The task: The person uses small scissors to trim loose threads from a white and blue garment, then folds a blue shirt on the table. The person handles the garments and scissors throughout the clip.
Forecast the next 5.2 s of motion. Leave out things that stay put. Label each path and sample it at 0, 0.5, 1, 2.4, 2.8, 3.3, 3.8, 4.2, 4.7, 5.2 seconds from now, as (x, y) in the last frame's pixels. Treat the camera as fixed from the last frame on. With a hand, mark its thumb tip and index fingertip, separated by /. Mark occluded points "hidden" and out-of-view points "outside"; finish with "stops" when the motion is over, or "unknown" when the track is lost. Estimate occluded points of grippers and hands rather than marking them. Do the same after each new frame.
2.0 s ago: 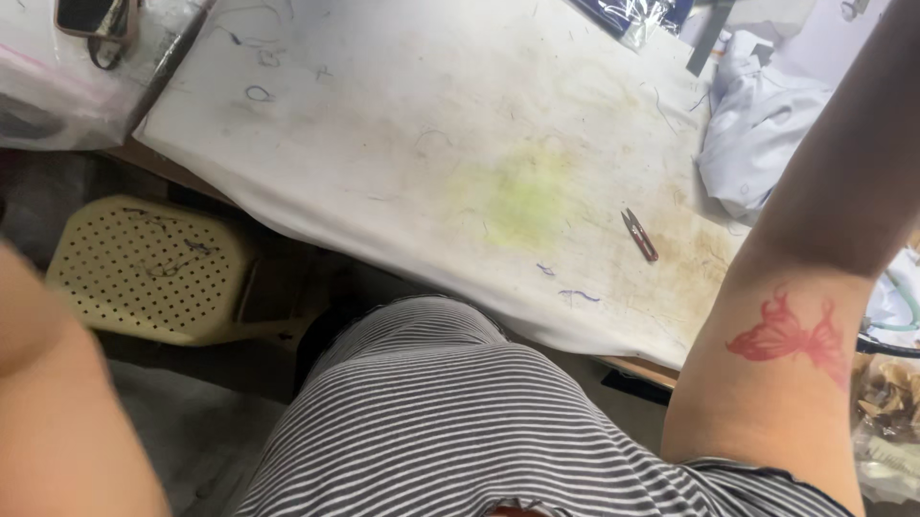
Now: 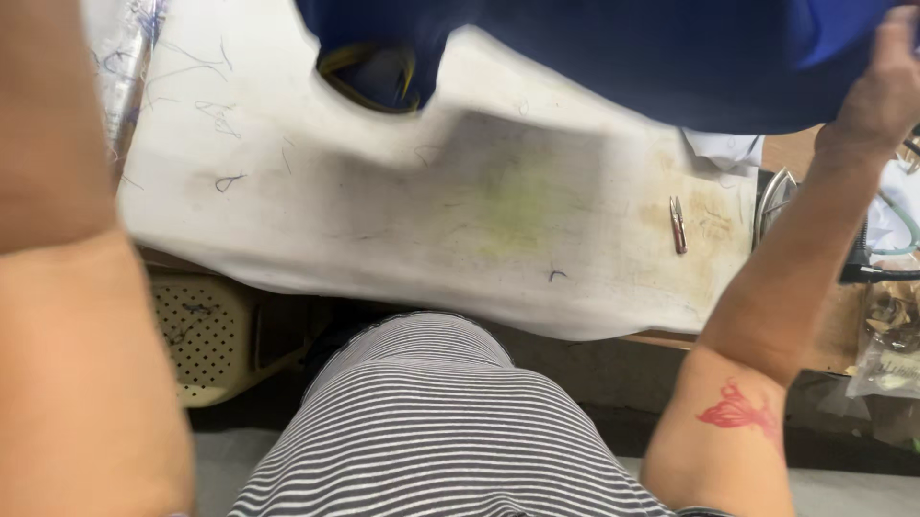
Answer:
blue T-shirt with yellow-trimmed sleeves: (604, 50) (468, 18) (450, 77) (443, 141) (437, 141) (437, 156) (422, 164) (432, 154) stops
right hand: (896, 30)/(889, 8) outside (696, 178)/(700, 161) (368, 223)/(367, 207) (401, 145)/(404, 144) (379, 153)/(383, 134) (621, 207)/(629, 204) (621, 192)/(640, 190) (612, 90)/(620, 80) (652, 136)/(657, 129)

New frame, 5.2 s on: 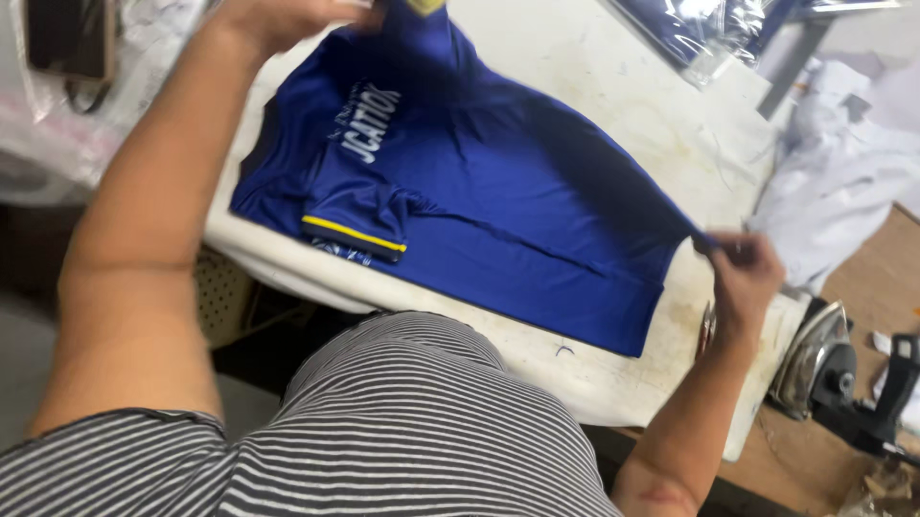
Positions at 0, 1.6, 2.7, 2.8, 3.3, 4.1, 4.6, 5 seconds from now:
blue T-shirt with yellow-trimmed sleeves: (467, 194) (438, 223) (446, 223) (448, 224) (443, 216) (405, 203) (410, 195) (409, 181)
left hand: (367, 68)/(379, 47) (318, 246)/(305, 228) (330, 119)/(343, 106) (387, 209)/(391, 185) (419, 225)/(426, 223) (514, 255)/(500, 215) (520, 228)/(533, 200) (569, 284)/(568, 269)
right hand: (710, 245)/(718, 239) (401, 273)/(412, 267) (450, 235)/(446, 213) (584, 257)/(585, 250) (636, 286)/(652, 299) (564, 193)/(573, 195) (602, 191)/(601, 180) (586, 210)/(573, 196)

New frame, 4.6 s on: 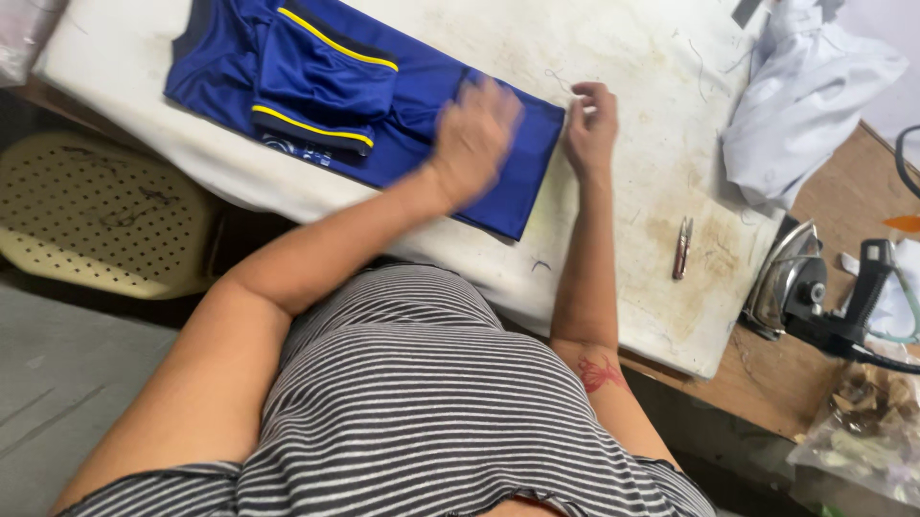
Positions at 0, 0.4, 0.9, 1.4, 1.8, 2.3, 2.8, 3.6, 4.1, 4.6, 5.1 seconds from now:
blue T-shirt with yellow-trimmed sleeves: (374, 103) (376, 94) (291, 49) outside (417, 31) (426, 46) (433, 50) (427, 56) (422, 44) (408, 48) (428, 40)
left hand: (492, 137)/(505, 102) (545, 206)/(543, 190) (215, 63)/(172, 28) outside (330, 113)/(352, 91) (385, 95)/(375, 58) (416, 98)/(404, 29) (393, 120)/(398, 86) (362, 112)/(339, 95) (341, 113)/(313, 75) (327, 69)/(298, 39)
right hand: (577, 102)/(575, 88) (561, 122)/(547, 103) outside outside (520, 155)/(504, 139) (449, 78)/(456, 60) (564, 52)/(581, 20) (671, 196)/(711, 196) outside (584, 159)/(611, 156) (513, 147)/(534, 137)

